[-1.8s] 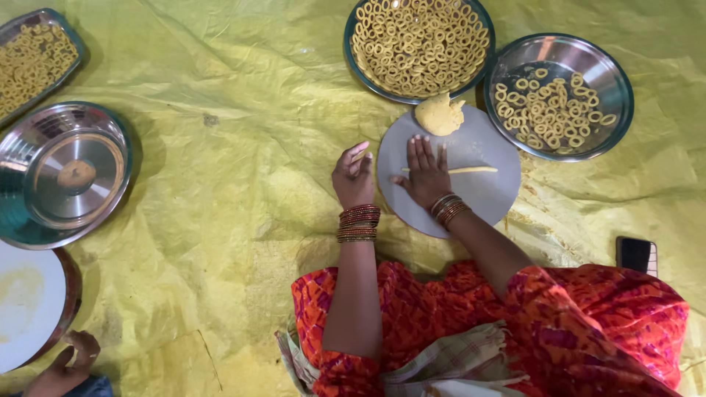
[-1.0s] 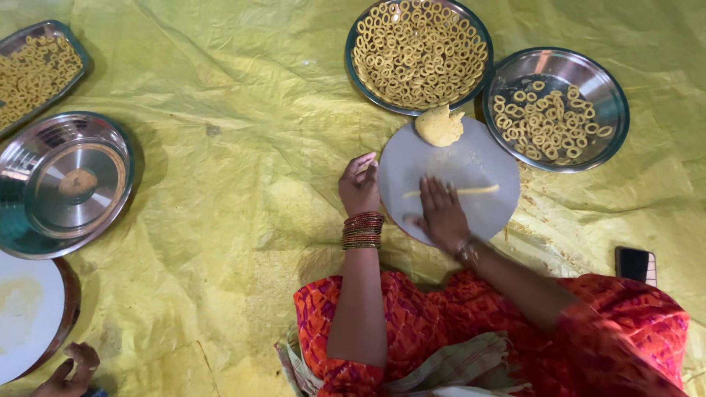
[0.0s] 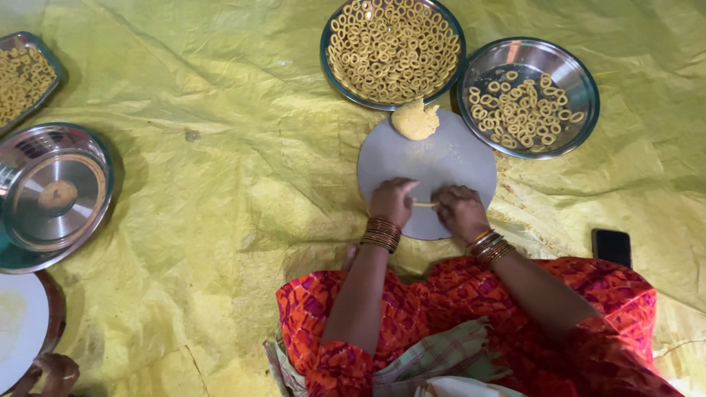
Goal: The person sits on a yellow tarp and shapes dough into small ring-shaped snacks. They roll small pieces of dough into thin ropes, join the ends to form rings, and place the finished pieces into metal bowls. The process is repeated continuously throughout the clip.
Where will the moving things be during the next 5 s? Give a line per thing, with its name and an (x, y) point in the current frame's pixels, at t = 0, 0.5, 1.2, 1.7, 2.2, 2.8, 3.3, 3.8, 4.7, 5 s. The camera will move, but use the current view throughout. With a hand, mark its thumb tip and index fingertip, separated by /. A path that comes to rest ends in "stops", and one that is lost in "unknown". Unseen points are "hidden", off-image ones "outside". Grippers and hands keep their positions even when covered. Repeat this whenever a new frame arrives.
thin dough rope: (425, 205) (432, 197) (410, 194) (427, 195) (432, 196) (399, 198) (438, 187) (430, 178) (409, 201) (433, 174)
short dough rope: hidden (458, 207) (399, 148) stops
left hand: (411, 197)/(416, 183) (434, 198)/(432, 197) (351, 166)/(343, 148) (326, 159)/(317, 145) (372, 158)/(365, 147) (372, 159)/(367, 149) (374, 160)/(368, 150) (378, 160)/(373, 150) stops
right hand: (438, 207)/(434, 199) (453, 190)/(447, 187) (403, 217)/(411, 175) (389, 222)/(408, 185) (382, 214)/(398, 174) (392, 203)/(399, 168) (383, 184)/(408, 151) (391, 175)/(419, 147) (389, 235)/(408, 199) (395, 174)/(420, 145)

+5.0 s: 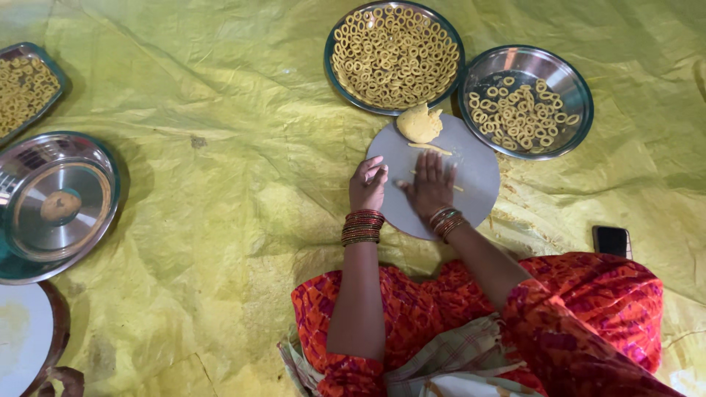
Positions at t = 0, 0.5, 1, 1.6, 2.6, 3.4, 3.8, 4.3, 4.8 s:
thin dough rope: (437, 180) (447, 184) (445, 183) (417, 184) (424, 193) (437, 196) (435, 185) (414, 181) (415, 184)
right hand: (400, 181)/(423, 152) (393, 179)/(416, 154) (391, 179)/(409, 149) (402, 188)/(428, 158) (392, 213)/(408, 175) (385, 206)/(397, 173) (390, 186)/(407, 153) (402, 191)/(429, 161) (407, 212)/(426, 175)

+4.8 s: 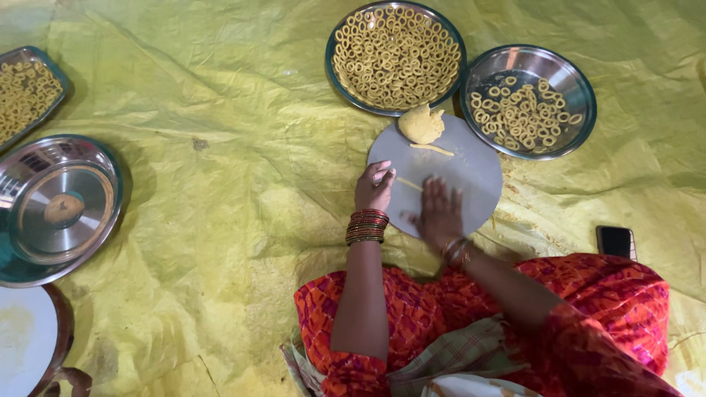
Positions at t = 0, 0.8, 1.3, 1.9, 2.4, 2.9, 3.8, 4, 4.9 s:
thin dough rope: (416, 186) (434, 176) (447, 174) (441, 184) (445, 166) (441, 161) (419, 194) (417, 196) (408, 192)
left hand: (392, 171)/(387, 164) (390, 172)/(385, 165) (393, 173)/(389, 167) (393, 173)/(388, 168) (396, 173)/(390, 169) (395, 173)/(389, 168) (394, 184)/(392, 176) (398, 191)/(399, 183) (402, 199)/(400, 194)
right hand: (408, 214)/(427, 178) (424, 190)/(450, 163) (439, 185)/(470, 157) (432, 210)/(459, 180) (434, 174)/(466, 150) (428, 175)/(458, 150) (428, 219)/(434, 195) (427, 212)/(432, 194) (433, 197)/(425, 195)

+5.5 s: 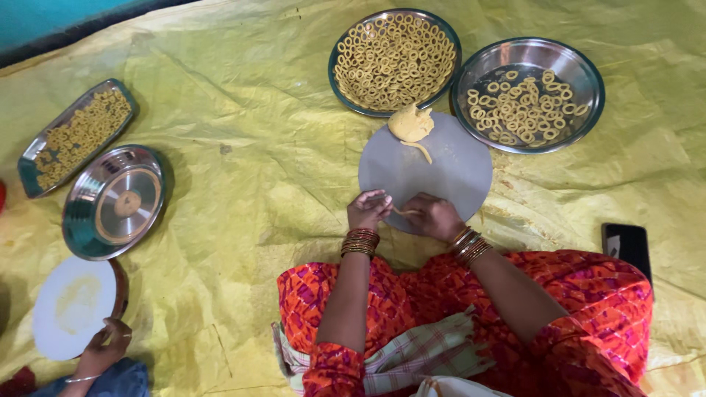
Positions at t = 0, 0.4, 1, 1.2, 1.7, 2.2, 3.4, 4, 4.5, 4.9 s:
thin dough rope: (404, 212) (407, 204) (414, 201) (417, 193) (423, 194) (429, 196) (410, 196) (397, 204) (408, 201) hidden
small dough ring: hidden hidden hidden (403, 207) (404, 202) (492, 137) hidden hidden hidden hidden
left hand: (390, 197)/(385, 190) (401, 202)/(402, 194) (405, 205)/(404, 196) (402, 206)/(403, 196) (397, 195)/(401, 190) (397, 197)/(398, 196) (398, 200)/(400, 192) (400, 199)/(405, 189) stops
right hand: (408, 216)/(405, 209) (410, 212)/(404, 202) (413, 205)/(408, 195) (422, 199)/(416, 182) (413, 198)/(404, 199) (475, 148)/(476, 138) (429, 195)/(419, 190) (403, 204)/(400, 199) (415, 198)/(409, 193) (431, 194)/(425, 187)

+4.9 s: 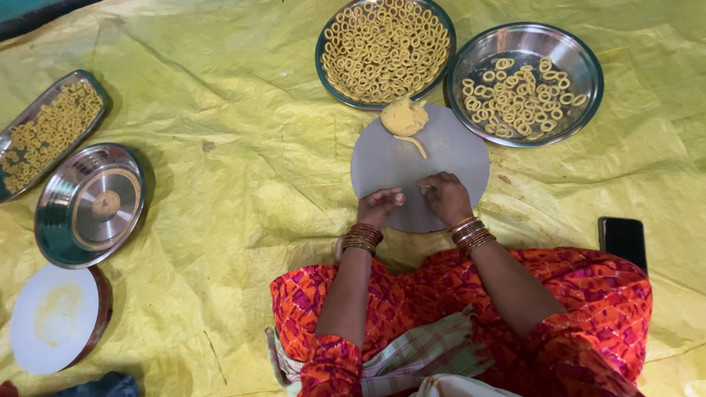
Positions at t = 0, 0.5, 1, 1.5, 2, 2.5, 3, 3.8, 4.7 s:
short dough rope: (415, 142) (415, 142) (415, 142) (415, 142) (414, 141) (432, 181) (422, 170) (428, 161) (429, 186)
small dough ring: (398, 198) (404, 194) (405, 201) (504, 132) hidden hidden hidden hidden hidden
left hand: (402, 197)/(403, 186) (399, 192)/(403, 184) (398, 194)/(398, 186) (394, 181)/(395, 181) (393, 174)/(396, 171) (386, 175)/(387, 168) (388, 171)/(386, 163) (372, 164)/(372, 156) (380, 171)/(380, 158)
right hand: (429, 190)/(422, 184) (426, 193)/(422, 189) (413, 196)/(405, 194) (508, 126)/(501, 115) (429, 150)/(431, 144) (459, 183)/(452, 174) (417, 195)/(442, 156) (419, 170)/(451, 139) (410, 218)/(432, 184)

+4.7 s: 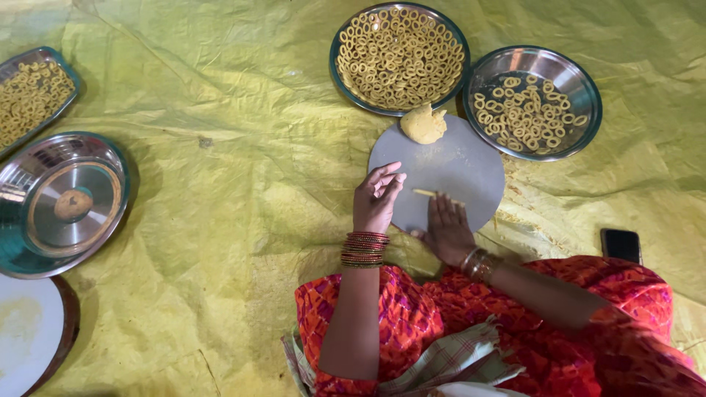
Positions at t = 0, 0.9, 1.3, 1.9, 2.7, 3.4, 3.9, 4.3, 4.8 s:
short dough rope: (439, 197) (438, 184) (438, 211) (429, 216) (432, 167) (439, 177) (433, 188) (434, 187) (435, 160)
right hand: (413, 228)/(433, 196) (408, 186)/(430, 157) (394, 236)/(406, 202) (383, 247)/(394, 206) (417, 178)/(441, 146) (429, 182)/(460, 155) (424, 207)/(449, 175) (425, 223)/(447, 190) (421, 176)/(448, 149)

